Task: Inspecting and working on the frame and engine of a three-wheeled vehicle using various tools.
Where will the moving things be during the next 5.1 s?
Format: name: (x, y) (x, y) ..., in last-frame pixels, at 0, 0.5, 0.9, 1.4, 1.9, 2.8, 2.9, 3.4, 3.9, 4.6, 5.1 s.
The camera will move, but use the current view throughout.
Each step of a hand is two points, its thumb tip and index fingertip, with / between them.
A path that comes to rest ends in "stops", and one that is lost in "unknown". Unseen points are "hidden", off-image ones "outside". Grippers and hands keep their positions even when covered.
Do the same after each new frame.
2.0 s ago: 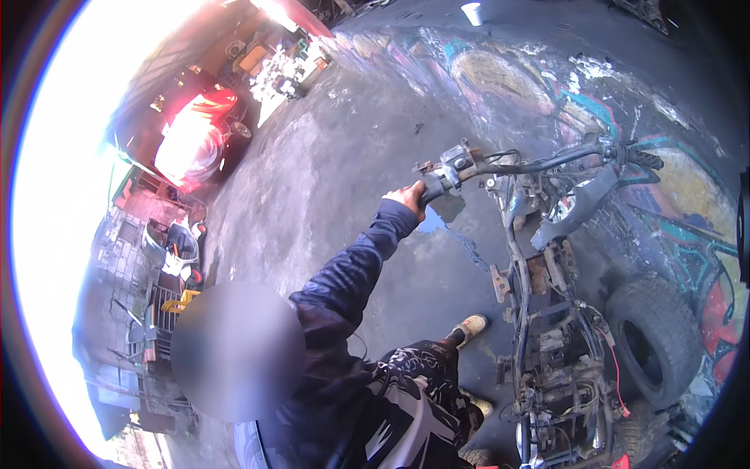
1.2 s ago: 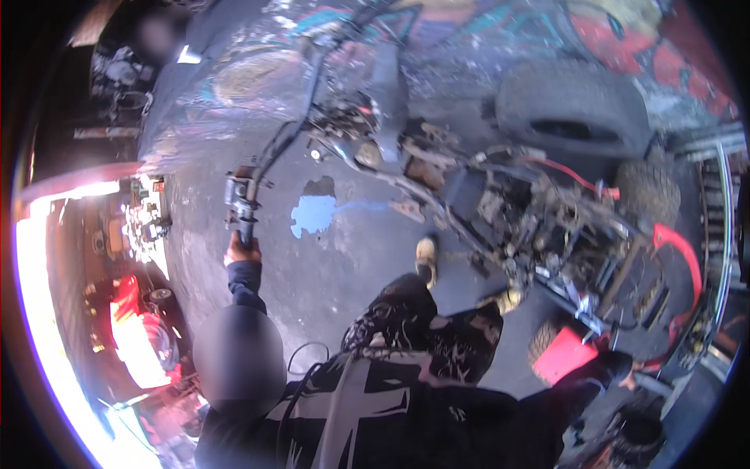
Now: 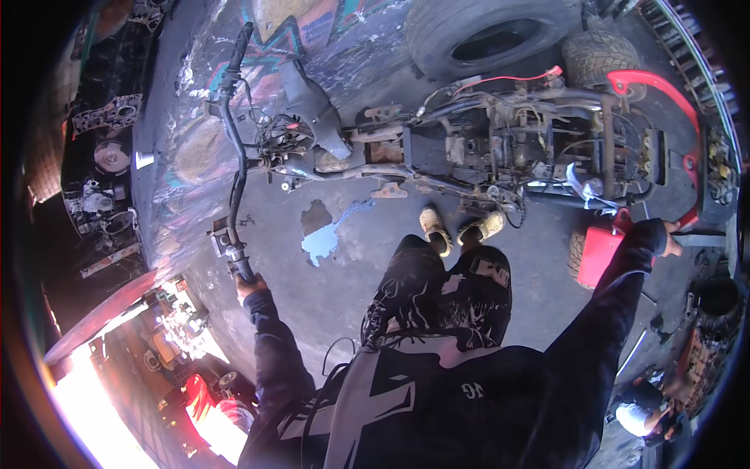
flat metal file: (700, 240) (698, 234) (635, 271) (581, 263) hidden (632, 173) (628, 170) (628, 181) stops
left hand: (258, 273)/(243, 273) (256, 264)/(240, 265) (263, 261)/(242, 260) (247, 244)/(217, 238) unknown
right hand: (675, 222)/(673, 243) (674, 216)/(672, 234) (606, 267)/(611, 273) (556, 289)/(565, 297) unknown

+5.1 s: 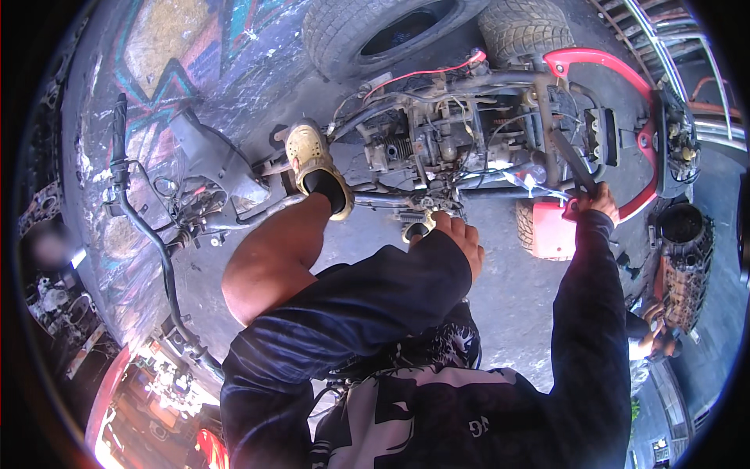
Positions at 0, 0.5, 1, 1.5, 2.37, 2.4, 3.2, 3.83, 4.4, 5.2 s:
left hand: (461, 257)/(457, 247) (464, 258)/(460, 248) (461, 260)/(459, 251) (456, 259)/(454, 251) (452, 264)/(452, 255) (451, 262)/(450, 251) (443, 285)/(432, 272) (442, 277)/(446, 262) (443, 275)/(440, 269) (447, 293)/(450, 280)

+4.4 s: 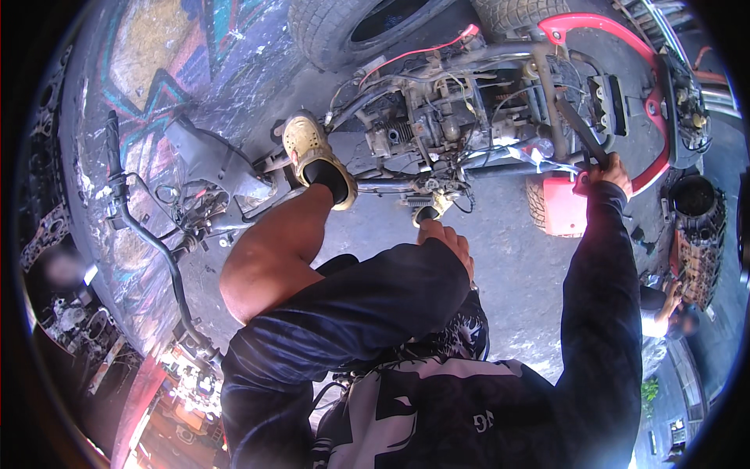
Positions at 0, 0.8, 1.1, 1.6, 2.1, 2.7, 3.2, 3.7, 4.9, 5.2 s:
flat metal file: (582, 131) (585, 135) (581, 131) (584, 129) (584, 136) (582, 129) (586, 127) (596, 123) (392, 132) (381, 141)
left hand: (451, 259)/(448, 253) (456, 278)/(458, 265) (434, 304)/(454, 266) (429, 274)/(443, 248) (348, 249)/(351, 179) (306, 265)/(298, 218) (326, 331)/(309, 306) (359, 281)/(350, 256) (345, 146)/(332, 154) (341, 155)/(334, 160)
right hand: (600, 167)/(609, 159) (604, 169)/(610, 162) (602, 165)/(607, 160) (601, 163)/(609, 159) (600, 166)/(609, 164) (601, 160)/(611, 161) (603, 157)/(613, 155) (603, 154)/(620, 155) (399, 160)/(411, 157) (389, 160)/(392, 144)

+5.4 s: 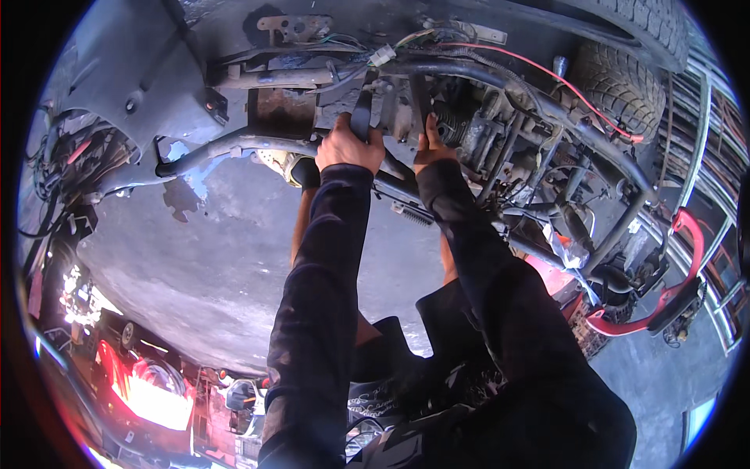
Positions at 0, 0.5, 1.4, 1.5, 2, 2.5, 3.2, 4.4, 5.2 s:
flat metal file: (422, 106) (413, 145) (414, 99) (420, 101) (410, 139) (427, 156) (432, 136) (419, 153) (425, 153)
left hand: (371, 130)/(348, 123) (365, 136)/(342, 127) (374, 133)/(357, 128) (374, 135)/(356, 130) (363, 134)/(345, 126) (365, 126)/(349, 119) (358, 117)/(345, 115) (360, 116)/(348, 122) (367, 122)/(352, 120)
right hand: (421, 151)/(431, 131) (413, 182)/(421, 154) (420, 132)/(423, 110) (422, 133)/(432, 111) (406, 179)/(421, 154) (401, 191)/(424, 173) (403, 173)/(426, 159) (396, 190)/(418, 173) (400, 188)/(424, 173)

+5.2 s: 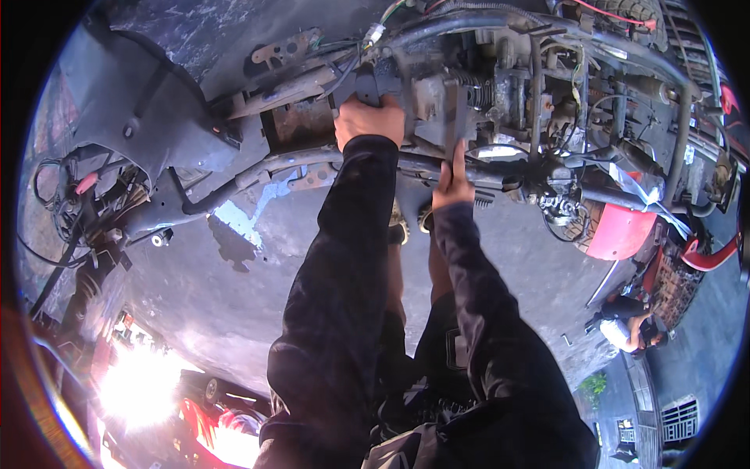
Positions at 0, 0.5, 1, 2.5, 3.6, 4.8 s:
flat metal file: (458, 120) (458, 97) (460, 134) (443, 114) (416, 223) hidden
left hand: (380, 98)/(367, 104) (378, 98)/(363, 102) (381, 97)/(364, 101) (365, 92)/(358, 108) (336, 108)/(333, 105) (353, 115)/(346, 102)
right hand: (446, 166)/(466, 141) (447, 152)/(464, 130) (450, 178)/(464, 150) (443, 165)/(449, 135) (415, 269)/(425, 255) unknown

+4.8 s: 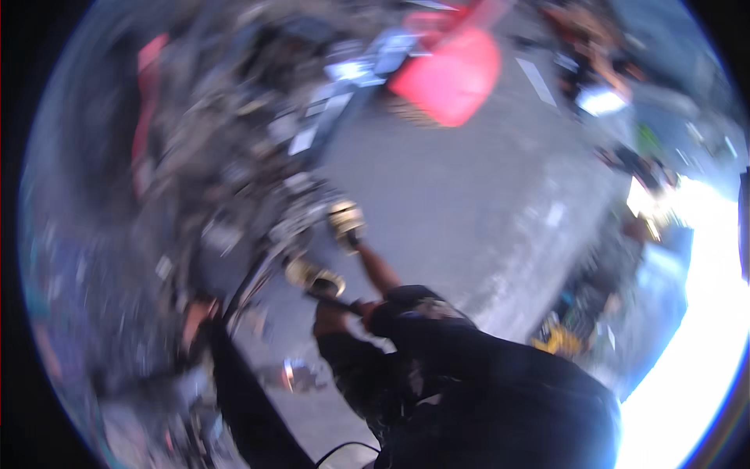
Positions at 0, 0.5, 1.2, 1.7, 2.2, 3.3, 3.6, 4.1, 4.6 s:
flat metal file: hidden (275, 284) (214, 229) (224, 236) (239, 256) (226, 220) (238, 241) (246, 227) (238, 213)
left hand: (220, 276)/(211, 273) (201, 290)/(209, 294) (199, 288)/(202, 290) (200, 290)/(204, 292) (202, 289)/(205, 292) (201, 288)/(209, 290) stops

